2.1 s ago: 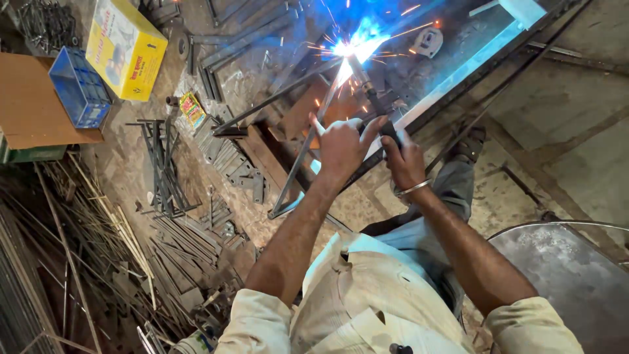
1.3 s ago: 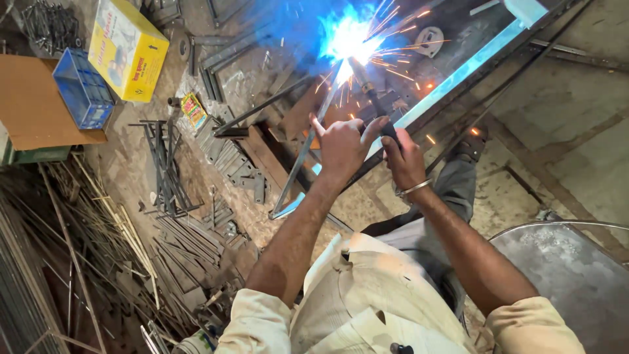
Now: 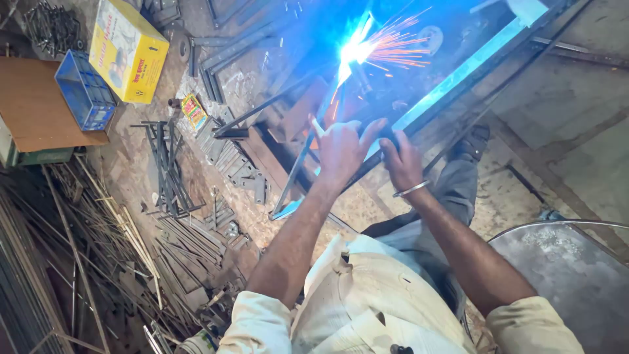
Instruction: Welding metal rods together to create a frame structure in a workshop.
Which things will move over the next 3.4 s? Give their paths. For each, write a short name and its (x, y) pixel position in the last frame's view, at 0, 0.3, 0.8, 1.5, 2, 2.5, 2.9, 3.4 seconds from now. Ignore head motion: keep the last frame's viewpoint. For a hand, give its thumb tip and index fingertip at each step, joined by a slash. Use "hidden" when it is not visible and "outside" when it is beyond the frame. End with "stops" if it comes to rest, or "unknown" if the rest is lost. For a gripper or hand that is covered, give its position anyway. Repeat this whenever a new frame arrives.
black MIG welding torch with hose: (376, 108) (379, 111) (378, 112) (377, 111) (379, 112) (379, 111) (381, 113) (411, 117)
right hand: (383, 139)/(385, 135) (383, 139)/(383, 135) (383, 140)/(384, 136) (384, 140)/(384, 139) (385, 140)/(387, 139) (386, 142)/(390, 145) (385, 142)/(388, 140) (408, 150)/(406, 139)

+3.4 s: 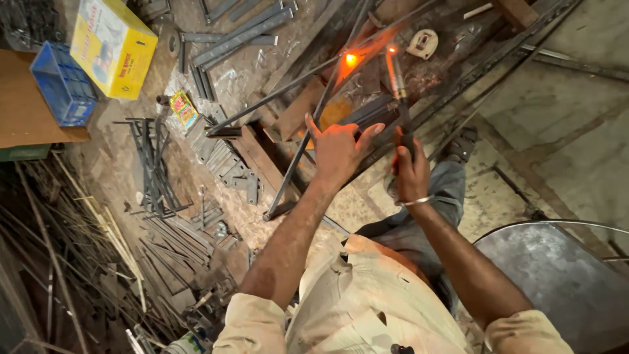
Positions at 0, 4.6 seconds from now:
black MIG welding torch with hose: (404, 114) outside
left hand: (379, 128)/(353, 145) outside

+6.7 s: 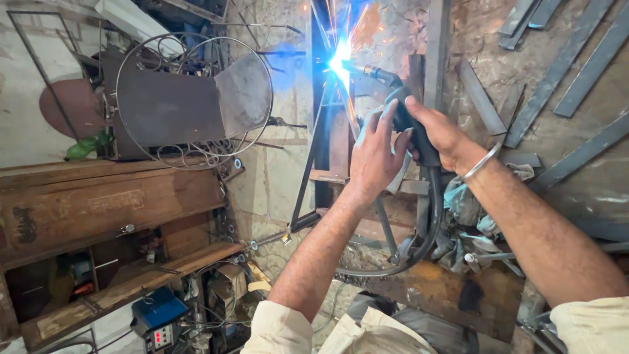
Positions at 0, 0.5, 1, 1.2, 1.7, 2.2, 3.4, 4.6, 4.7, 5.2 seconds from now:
black MIG welding torch with hose: (401, 97) (392, 102) (384, 101) (382, 102) (382, 99) (383, 94) (372, 98) (377, 98) (379, 97) (382, 96)
left hand: (409, 134)/(392, 100) (402, 136)/(385, 104) (393, 136)/(376, 104) (392, 137)/(375, 106) (391, 134)/(376, 104) (392, 129)/(379, 98) (381, 132)/(368, 104) (383, 133)/(373, 103) stops
right hand: (411, 99)/(400, 127) (405, 102)/(395, 131) (398, 100)/(387, 130) (396, 101)/(386, 130) (395, 99)/(386, 128) (396, 95)/(386, 125) (386, 98)/(372, 126) (390, 98)/(375, 127) (391, 98)/(378, 127) (394, 96)/(381, 126)

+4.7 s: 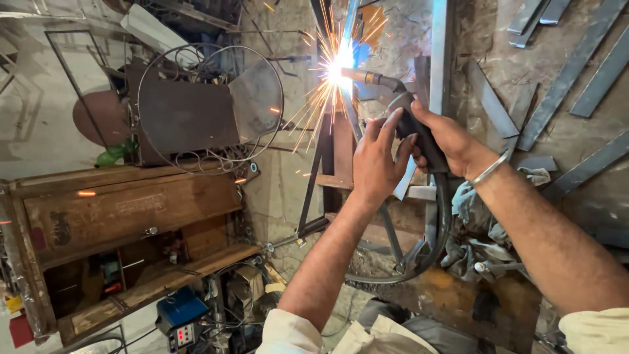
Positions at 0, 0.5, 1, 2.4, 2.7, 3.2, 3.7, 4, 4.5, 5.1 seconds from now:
black MIG welding torch with hose: (403, 103) (406, 102) (403, 104) (391, 111) (389, 113) (386, 117) (391, 120) (397, 125) (397, 126) (496, 107)
left hand: (413, 138)/(398, 108) (417, 137)/(401, 108) (414, 137)/(398, 108) (405, 141)/(387, 114) (404, 142)/(385, 116) (401, 146)/(383, 121) (404, 150)/(387, 126) (410, 154)/(392, 131) (410, 152)/(391, 130) (396, 173)/(376, 150)
right hand: (418, 104)/(407, 136) (420, 102)/(411, 136) (416, 103)/(406, 136) (406, 109)/(401, 140) (404, 111)/(398, 144) (399, 116)/(398, 147) (405, 119)/(399, 150) (410, 124)/(406, 156) (409, 124)/(414, 157) (520, 103)/(471, 133)

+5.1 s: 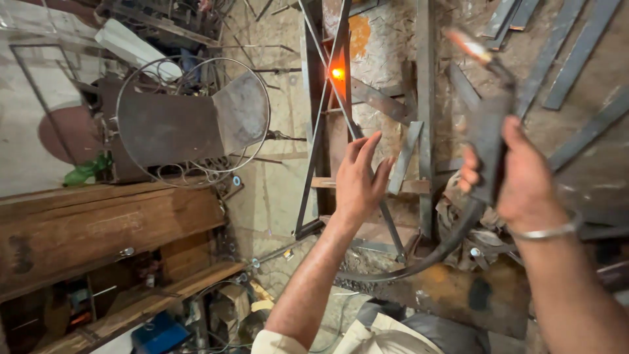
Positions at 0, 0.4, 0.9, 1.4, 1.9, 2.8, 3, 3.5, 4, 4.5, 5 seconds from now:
black MIG welding torch with hose: (493, 116) (519, 170) (473, 190) (507, 199) (387, 98) (307, 74) (289, 51) (297, 19) outside outside outside
left hand: (390, 161)/(376, 134) (387, 277)/(389, 244) (281, 240)/(273, 213) (233, 205)/(227, 189) (224, 146)/(221, 131) outside outside outside outside outside outside
right hand: (515, 118)/(464, 134) (547, 189)/(482, 195) (501, 173)/(485, 181) (509, 236)/(491, 194) (371, 129)/(383, 93) (282, 74)/(319, 71) (258, 45)/(292, 47) (273, 15)/(294, 19) outside outside outside

